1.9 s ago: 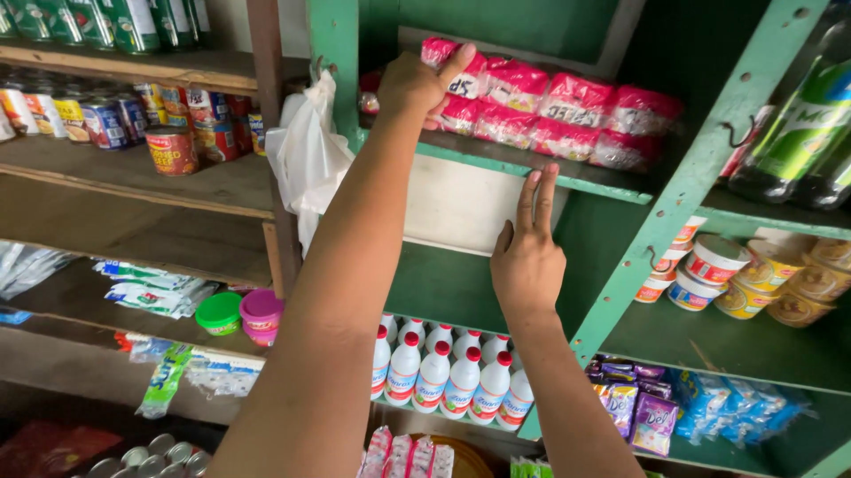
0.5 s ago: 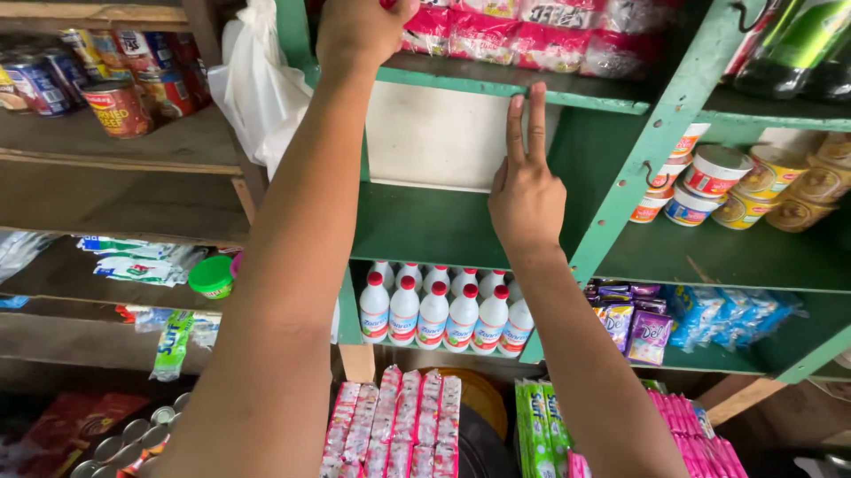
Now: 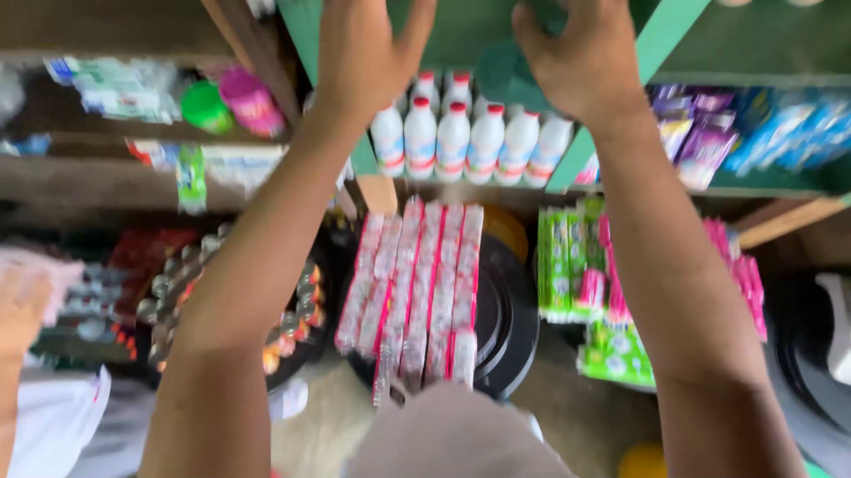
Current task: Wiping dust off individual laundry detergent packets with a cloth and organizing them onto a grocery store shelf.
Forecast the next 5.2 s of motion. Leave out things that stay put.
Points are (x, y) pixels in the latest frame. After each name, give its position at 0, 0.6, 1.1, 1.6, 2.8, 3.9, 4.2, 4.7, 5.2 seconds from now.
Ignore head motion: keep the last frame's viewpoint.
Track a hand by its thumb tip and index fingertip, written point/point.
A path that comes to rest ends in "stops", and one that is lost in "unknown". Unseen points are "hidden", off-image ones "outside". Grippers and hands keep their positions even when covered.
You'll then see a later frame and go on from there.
green cloth: hidden (480, 399) (474, 409) (485, 427) (371, 335) (405, 317) (404, 257) (420, 239) (416, 266)
pink Speed detergent pack: (461, 361) (461, 361) (446, 361) (450, 373) (375, 299) (415, 285) (408, 304) (409, 296) (415, 302)

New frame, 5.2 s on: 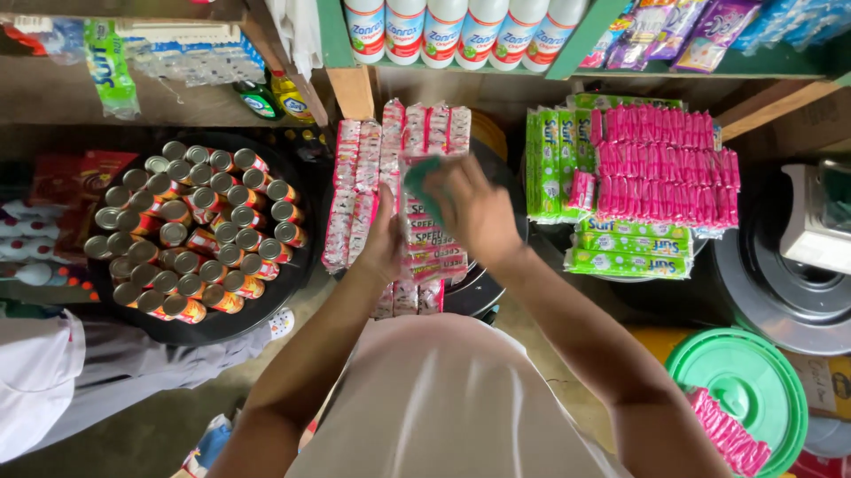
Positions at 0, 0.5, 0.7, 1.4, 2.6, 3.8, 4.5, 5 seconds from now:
green cloth: (425, 183) (401, 249) (434, 158) (430, 166) (444, 163) (457, 169) (457, 219) (467, 174)
pink Speed detergent pack: (432, 226) (425, 209) (418, 207) (427, 230) (426, 211) (439, 212) (414, 184) (449, 217)
left hand: (375, 187)/(441, 197) (386, 184)/(431, 187) (389, 180)/(423, 185) (390, 187)/(426, 190) (395, 201)/(432, 180) (397, 179)/(439, 183) (399, 158)/(428, 173) (427, 179)/(458, 180)
right hand: (438, 197)/(431, 184) (411, 270)/(407, 254) (440, 163)/(443, 155) (437, 175)/(439, 161) (452, 160)/(454, 154) (466, 168)/(469, 158) (458, 217)/(461, 208) (469, 180)/(471, 168)

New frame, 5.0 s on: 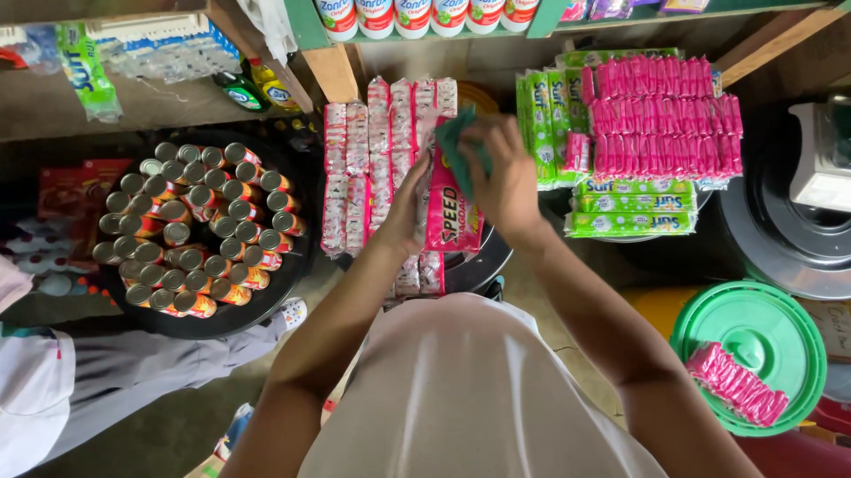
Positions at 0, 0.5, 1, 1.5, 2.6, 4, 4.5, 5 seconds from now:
green cloth: (460, 145) (466, 143) (468, 135) (452, 147) (426, 175) (400, 145) (385, 222) (364, 252)
pink Speed detergent pack: (448, 193) (447, 195) (434, 207) (416, 203) (406, 159) (377, 182) (317, 211) (365, 189)
left hand: (422, 154)/(455, 153) (412, 156)/(460, 147) (418, 164)/(455, 154) (415, 176)/(431, 151) (393, 149)/(417, 144) (390, 214)/(364, 161) (286, 199)/(307, 182) (360, 191)/(357, 164)
right hand: (463, 151)/(464, 139) (473, 147)/(473, 137) (468, 146)/(471, 136) (462, 149)/(464, 142) (438, 189)/(438, 178) (423, 134)/(432, 131) (405, 255)/(398, 217) (391, 268)/(377, 206)

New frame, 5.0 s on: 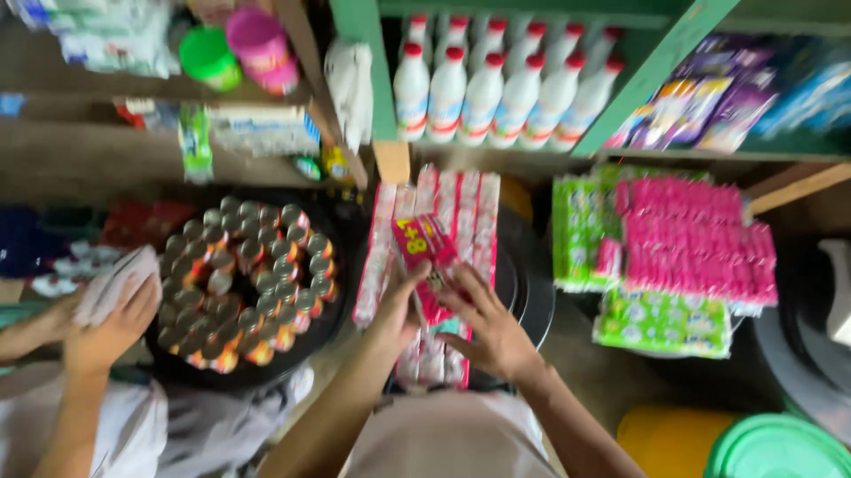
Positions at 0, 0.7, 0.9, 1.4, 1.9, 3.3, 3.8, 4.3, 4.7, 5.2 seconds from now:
green cloth: (452, 327) (452, 327) (452, 327) (452, 327) (452, 327) (452, 327) (452, 327) (353, 257) (380, 270) (406, 303)
pink Speed detergent pack: (429, 263) outside hidden outside outside hidden hidden hidden hidden hidden
left hand: (425, 264)/(422, 241) outside outside outside outside unknown
right hand: (444, 337)/(443, 279) (612, 1)/outside outside outside outside (472, 325)/(469, 313) (442, 358)/(444, 329) (409, 304)/(434, 287) (442, 322)/(447, 313) (437, 348)/(445, 350)

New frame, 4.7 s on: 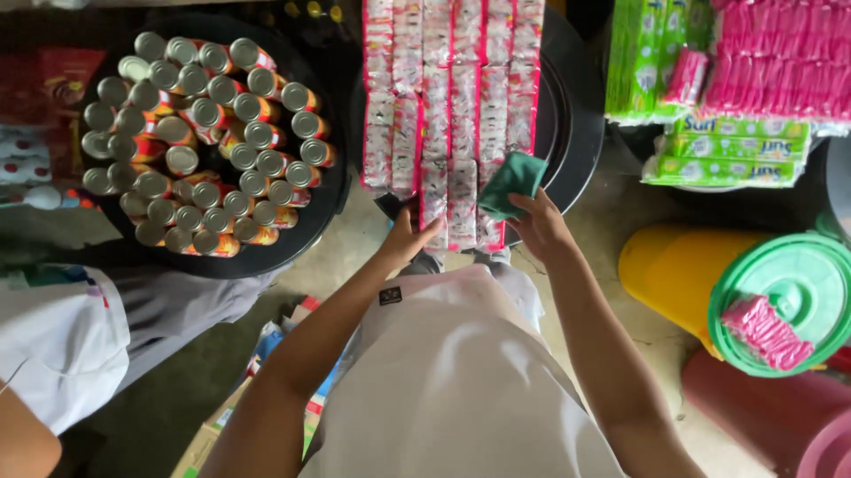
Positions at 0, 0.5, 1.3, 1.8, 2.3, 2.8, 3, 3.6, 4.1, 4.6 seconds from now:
green cloth: (512, 185) (511, 228) (520, 242) (548, 229) (504, 159) (491, 104) (433, 196) (412, 226) (446, 162) (470, 143)
pink Speed detergent pack: (491, 223) (491, 223) (504, 200) (528, 204) (492, 184) (476, 168) (460, 165) (451, 183) (440, 189) (456, 192)
left hand: (441, 223)/(421, 205) (449, 215)/(423, 192) (446, 212)/(402, 197) (487, 185)/(499, 187) (450, 145)/(491, 157) (444, 127)/(490, 138) (425, 135)/(462, 147) (427, 152)/(456, 164) (426, 153)/(458, 166) (436, 153)/(464, 163)
right hand: (511, 197)/(513, 183) (504, 223)/(506, 221) (506, 245)/(510, 248) (531, 238)/(537, 246) (493, 176)/(506, 143) (508, 103)/(500, 79) (453, 190)/(442, 166) (434, 228)/(422, 210) (458, 161)/(456, 147) (477, 141)/(473, 125)

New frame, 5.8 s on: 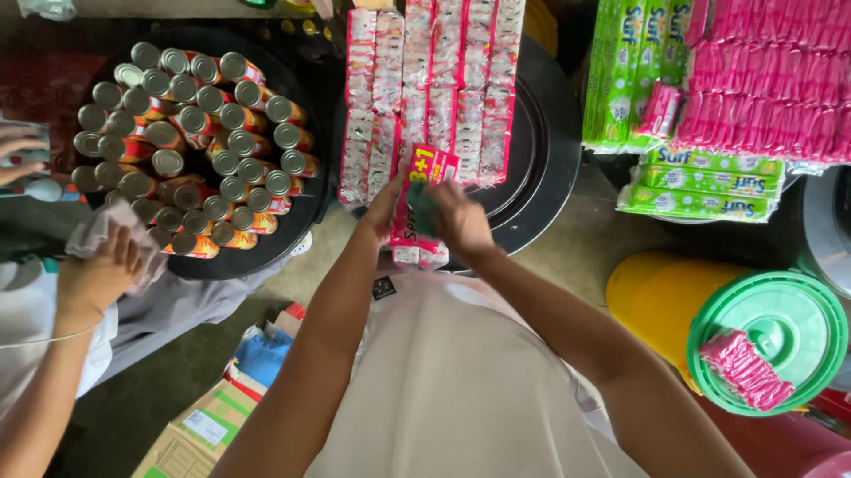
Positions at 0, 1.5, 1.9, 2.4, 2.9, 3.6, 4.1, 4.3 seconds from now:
green cloth: (422, 206) (457, 258) (477, 263) (422, 223) (414, 225) (408, 241) (477, 172) (489, 198)
pink Speed detergent pack: (423, 199) (428, 199) (441, 197) (439, 192) (436, 192) (433, 190) (426, 202) (421, 202)
left hand: (400, 163)/(431, 176) (404, 162)/(439, 177) (408, 163)/(446, 173) (412, 177)/(447, 198) (415, 178)/(452, 194) (412, 184)/(438, 195) (408, 171)/(450, 177) (410, 174)/(445, 175)
right hand: (437, 206)/(432, 186) (440, 219)/(448, 229) (441, 222)/(463, 238) (418, 230)/(434, 198) (423, 237)/(418, 216) (416, 252)/(410, 229) (480, 158)/(485, 150) (505, 176)/(486, 180)

